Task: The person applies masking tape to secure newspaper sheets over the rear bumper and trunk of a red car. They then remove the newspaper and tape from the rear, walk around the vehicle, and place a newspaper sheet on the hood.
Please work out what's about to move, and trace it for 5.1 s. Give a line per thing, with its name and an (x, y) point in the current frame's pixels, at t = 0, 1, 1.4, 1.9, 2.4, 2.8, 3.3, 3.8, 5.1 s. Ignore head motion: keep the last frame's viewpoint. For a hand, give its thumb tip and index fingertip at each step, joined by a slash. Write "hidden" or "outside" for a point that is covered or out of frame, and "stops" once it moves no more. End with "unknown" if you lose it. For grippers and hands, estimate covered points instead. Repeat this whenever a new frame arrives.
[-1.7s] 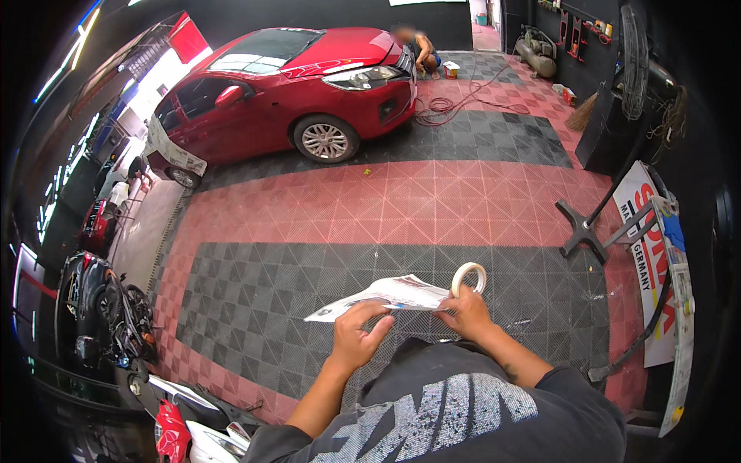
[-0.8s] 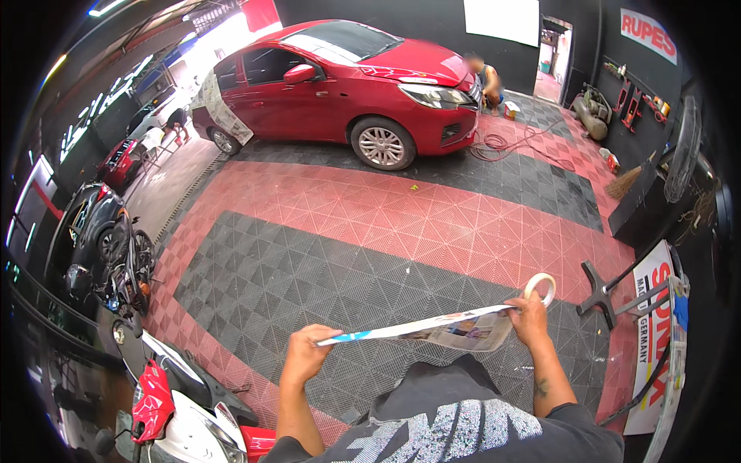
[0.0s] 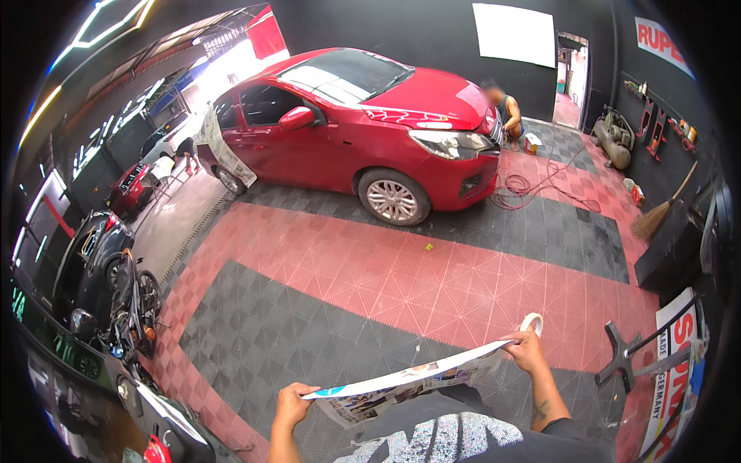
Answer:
newspaper sheet: (405, 384) (434, 212) (430, 190) (435, 161) (439, 150) (446, 147) (489, 156) (471, 153) (473, 150)
roll of masking tape: (531, 326) (523, 189) (495, 173) (478, 143) (472, 140) (470, 139) (506, 153) (498, 141) (493, 144)
left hand: (318, 398)/(319, 388) (367, 214)/(371, 212) (393, 179)/(392, 181) (381, 128)/(373, 135) (394, 114)/(386, 106) (449, 121)/(443, 113) (486, 144)/(486, 146) (404, 197)/(406, 211) (453, 126)/(449, 117)
right hand: (503, 348)/(503, 342) (507, 206)/(510, 204) (477, 189)/(478, 185) (467, 156)/(464, 153) (459, 150)/(457, 148) (458, 148)/(456, 145) (494, 162)/(492, 159) (493, 151)/(490, 149) (483, 152)/(483, 152)

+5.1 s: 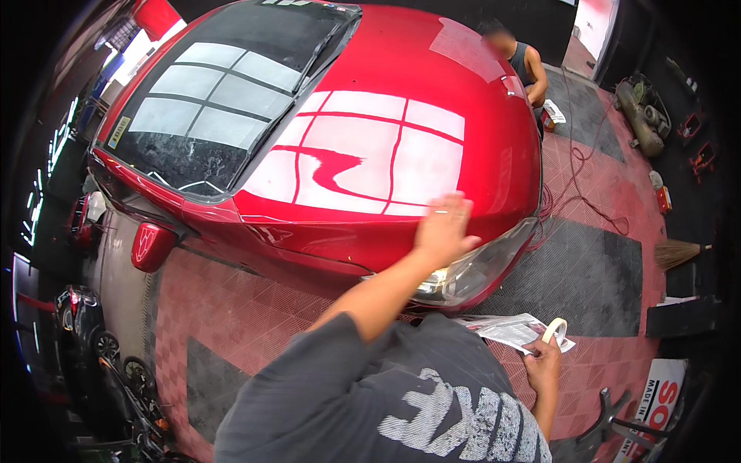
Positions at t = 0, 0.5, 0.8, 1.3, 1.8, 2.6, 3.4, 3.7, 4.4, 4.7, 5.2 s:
newspaper sheet: (509, 330) (470, 322) (465, 308) (481, 294) (400, 272) (385, 241) (373, 251) (377, 239) stops
roll of masking tape: (555, 332) (533, 279) (516, 223) (601, 206) (542, 202) (509, 173) (504, 184) (510, 176) (511, 184) (506, 182) (513, 190)
left hand: (473, 237)/(461, 199) (246, 271)/(241, 272) (399, 320)/(393, 294) (396, 306)/(391, 278) (279, 237)/(282, 230) (270, 202)/(272, 198) (266, 217)/(270, 209) (282, 209)/(285, 201) (278, 210)/(281, 205) (278, 212)/(283, 210) (280, 212)/(284, 210)
right hand: (527, 356)/(528, 350) (507, 322)/(509, 314) (494, 278)/(496, 269) (588, 231)/(590, 239) (525, 225)/(530, 226) (498, 197)/(494, 185) (494, 207)/(486, 194) (499, 194)/(498, 189) (500, 201)/(494, 193) (497, 197)/(495, 196) (503, 206)/(496, 199)

